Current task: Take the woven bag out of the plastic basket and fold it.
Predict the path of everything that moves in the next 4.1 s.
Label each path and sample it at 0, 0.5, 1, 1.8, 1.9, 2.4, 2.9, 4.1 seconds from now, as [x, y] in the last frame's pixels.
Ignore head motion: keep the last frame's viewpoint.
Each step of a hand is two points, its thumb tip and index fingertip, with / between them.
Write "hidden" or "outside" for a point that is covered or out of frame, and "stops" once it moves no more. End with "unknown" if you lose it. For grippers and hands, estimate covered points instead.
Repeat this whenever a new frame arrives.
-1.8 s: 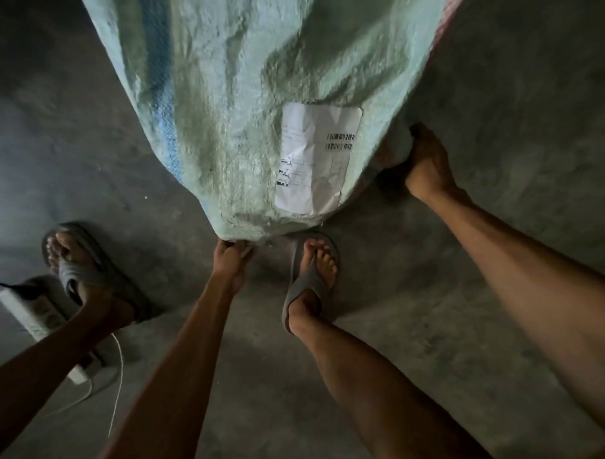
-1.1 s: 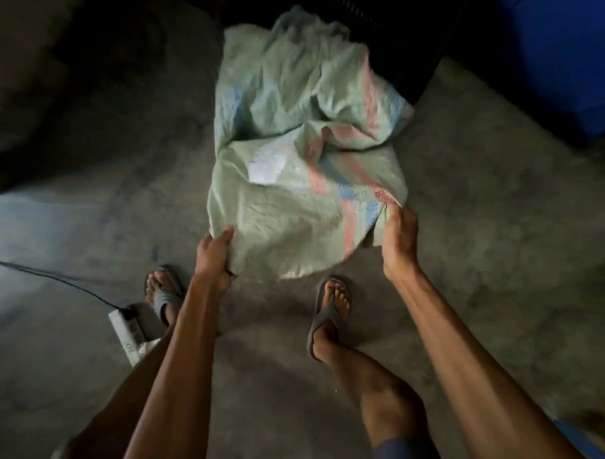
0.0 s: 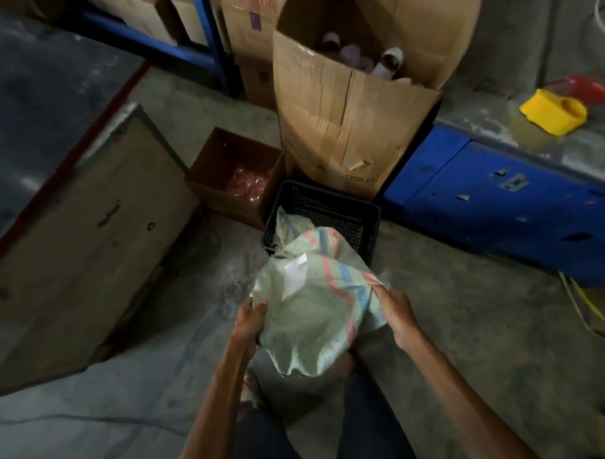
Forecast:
green striped woven bag: [312, 295] [364, 232] [352, 177] [379, 172] [376, 178] [408, 89] [419, 80] [457, 18]
left hand: [265, 301]/[271, 298] [301, 188]/[306, 195] [262, 81]/[278, 87] [317, 71]/[329, 79] [312, 78]/[324, 84] outside outside outside
right hand: [369, 276]/[366, 282] [415, 165]/[406, 171] [444, 58]/[433, 68] [463, 82]/[458, 70] [470, 84]/[463, 74] outside outside outside

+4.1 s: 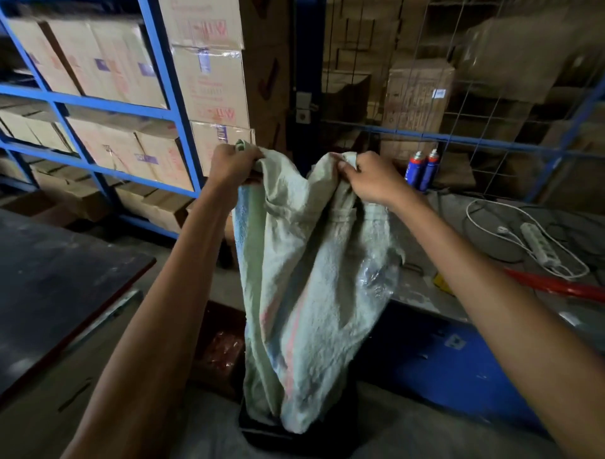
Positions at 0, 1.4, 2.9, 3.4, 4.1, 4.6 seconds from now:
green striped woven bag: [310, 279] [316, 270] [313, 304] [325, 256] [353, 264] [327, 291]
left hand: [259, 154]/[262, 157] [266, 130]/[275, 138] [345, 208]/[337, 213] [292, 316]/[282, 262] [285, 239]/[282, 237] [306, 231]/[302, 226]
right hand: [340, 154]/[352, 180] [347, 105]/[348, 138] [311, 278]/[327, 267] [335, 231]/[353, 226] [375, 268]/[365, 277] [320, 291]/[375, 238]

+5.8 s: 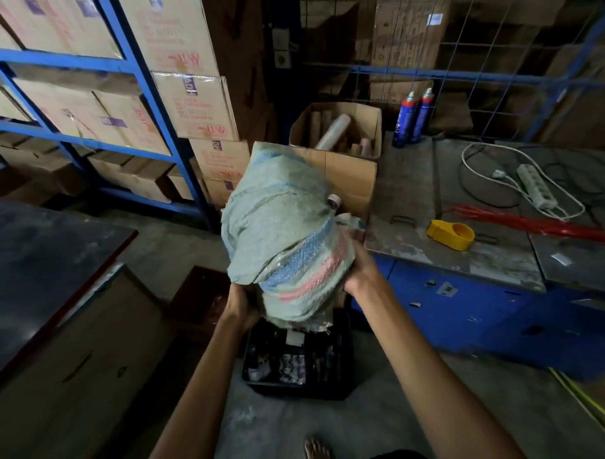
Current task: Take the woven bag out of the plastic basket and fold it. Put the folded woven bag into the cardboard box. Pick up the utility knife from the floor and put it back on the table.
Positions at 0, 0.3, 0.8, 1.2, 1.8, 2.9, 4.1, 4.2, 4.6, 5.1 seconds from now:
green striped woven bag: [286, 237] [273, 251] [238, 264] [213, 235] [175, 233] [214, 301] stops
left hand: [254, 271]/[279, 277] [226, 274]/[250, 259] [204, 260]/[221, 251] [175, 219]/[206, 218] [164, 238]/[176, 242] [214, 315]/[204, 313] [111, 454]/[83, 448] outside outside outside
right hand: [332, 232]/[318, 232] [313, 261]/[305, 280] [307, 237]/[282, 238] [239, 229]/[240, 226] [203, 250]/[207, 232] [227, 323]/[232, 319] [147, 419]/[150, 375] [148, 427]/[149, 384] outside/[173, 451] outside

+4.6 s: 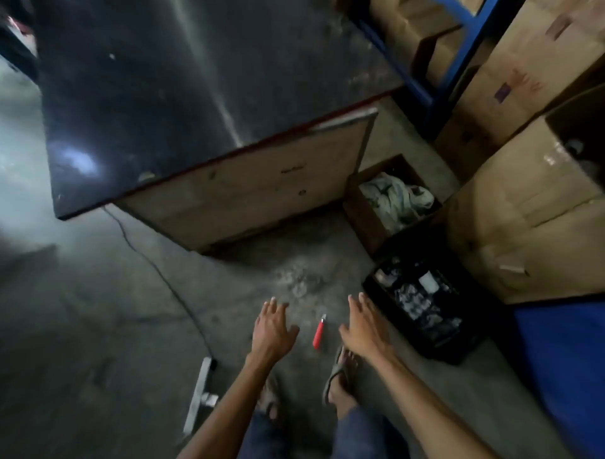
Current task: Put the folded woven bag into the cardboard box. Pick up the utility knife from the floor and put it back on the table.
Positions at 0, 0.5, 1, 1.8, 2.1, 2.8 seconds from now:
red utility knife: [319, 332] [319, 332] [319, 333] [317, 328] [296, 311] [225, 138]
left hand: [298, 324]/[285, 300] [295, 352]/[290, 332] [295, 342]/[289, 328] [293, 342]/[286, 323] [260, 340]/[248, 313] [183, 171]/[160, 149]
right hand: [340, 321]/[353, 292] [315, 350]/[323, 341] [308, 333]/[324, 332] [314, 336]/[320, 333] [293, 323]/[302, 318] [218, 146]/[234, 145]

